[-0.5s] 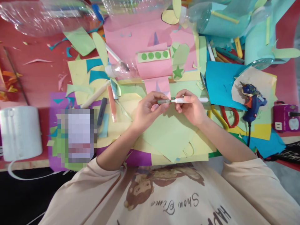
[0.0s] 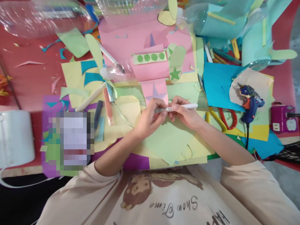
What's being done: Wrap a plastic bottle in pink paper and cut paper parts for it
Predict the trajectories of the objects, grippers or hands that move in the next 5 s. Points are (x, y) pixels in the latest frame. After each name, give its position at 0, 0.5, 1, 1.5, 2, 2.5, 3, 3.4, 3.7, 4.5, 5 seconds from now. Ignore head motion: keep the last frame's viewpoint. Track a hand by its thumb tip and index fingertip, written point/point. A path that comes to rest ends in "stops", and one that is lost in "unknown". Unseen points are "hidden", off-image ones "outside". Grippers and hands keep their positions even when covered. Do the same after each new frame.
white marker with green tip: (180, 108) (169, 102) (169, 103) (168, 104) (163, 101) (166, 104) (167, 101) (168, 105) stops
small marker cap: (160, 110) (150, 105) hidden hidden hidden hidden hidden hidden hidden hidden hidden
pink paper-wrapped bottle airplane: (146, 67) (146, 67) (146, 67) (146, 67) (146, 67) (154, 51) outside outside stops
pink paper sheet: (135, 44) (135, 44) (135, 44) (135, 44) (135, 44) (135, 44) (135, 44) (135, 44) (135, 44) (137, 34) (138, 63)
left hand: (168, 112)/(165, 108) (163, 106)/(158, 103) (163, 106)/(163, 106) (161, 105)/(161, 106) (146, 99)/(148, 98) (151, 101)/(154, 101) (154, 100)/(156, 100) (160, 107)/(165, 104) (157, 103)/(157, 89) (157, 101)/(155, 88) (130, 84)/(156, 87)
right hand: (172, 105)/(175, 109) (176, 98)/(178, 102) (174, 101)/(175, 103) (171, 102)/(175, 104) (181, 79)/(187, 48) (181, 70)/(181, 43) (207, 47)/(206, 19) (180, 77)/(173, 74) (174, 78)/(169, 64) (192, 54)/(187, 59) (177, 104)/(172, 102)

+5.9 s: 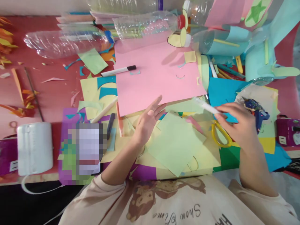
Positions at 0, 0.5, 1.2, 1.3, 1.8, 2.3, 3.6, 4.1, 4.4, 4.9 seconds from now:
white marker with green tip: (210, 109) (215, 105) (223, 100) stops
pink paper sheet: (158, 80) (174, 100) (171, 129) (170, 129) (171, 129) (170, 128) (166, 127) (166, 122) (166, 120) (167, 118)
left hand: (152, 110)/(162, 97) (152, 122)/(166, 113) (152, 167)/(163, 155) (152, 166)/(163, 154) (150, 163)/(160, 154) (151, 164)/(160, 153) (150, 171)/(161, 152) (153, 163)/(162, 156) (163, 145)/(169, 131) (165, 135)/(168, 121)
right hand: (216, 115)/(212, 111) (236, 111)/(231, 102) (191, 112)/(188, 101) (170, 127)/(164, 128) (151, 92)/(146, 89) (221, 106)/(220, 95) (182, 154)/(174, 137) (197, 143)/(185, 142) (193, 132)/(185, 126) (183, 134)/(178, 124)

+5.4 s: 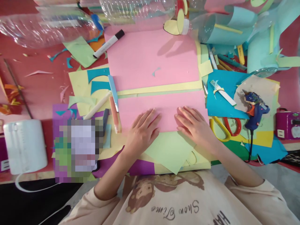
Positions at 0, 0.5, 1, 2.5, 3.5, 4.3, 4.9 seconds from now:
left hand: (157, 128)/(161, 115) (156, 127)/(157, 114) (157, 127)/(157, 113) (160, 128)/(157, 111) (160, 128)/(157, 111) (168, 137)/(170, 130) (140, 146)/(144, 134)
right hand: (179, 127)/(175, 116) (179, 124)/(175, 114) (178, 125)/(175, 114) (180, 124)/(174, 117) (200, 134)/(194, 130) (178, 141)/(178, 142) (203, 138)/(205, 142)

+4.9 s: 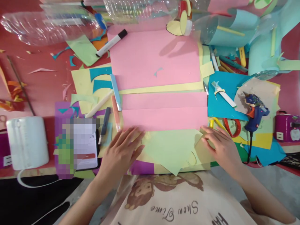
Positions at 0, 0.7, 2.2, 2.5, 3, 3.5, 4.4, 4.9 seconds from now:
pink paper sheet: (165, 112) (165, 112) (160, 117) (162, 108) (174, 96) (166, 96) (140, 70) (124, 68)
scissors with yellow and red handles: (221, 122) (221, 122) (221, 122) (221, 122) (221, 122) (221, 122) (221, 122) (216, 118)
left hand: (141, 144)/(145, 133) (132, 149)/(133, 134) (167, 146)/(173, 130) (161, 125)/(163, 110) (170, 108)/(167, 93) (156, 109)/(173, 105) (143, 101)/(142, 97) (137, 100)/(124, 89)
right hand: (203, 139)/(205, 143) (204, 136)/(202, 129) (191, 141)/(188, 140) (184, 148)/(178, 140) (193, 115)/(189, 103) (176, 123)/(163, 107) (217, 125)/(214, 113) (221, 128)/(224, 112)

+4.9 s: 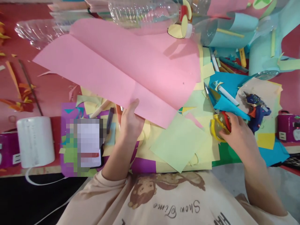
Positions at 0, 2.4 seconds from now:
pink paper sheet: (127, 70) (137, 79)
scissors with yellow and red handles: (217, 117) (208, 139)
right hand: (223, 128)/(225, 112) (204, 145)/(200, 140)

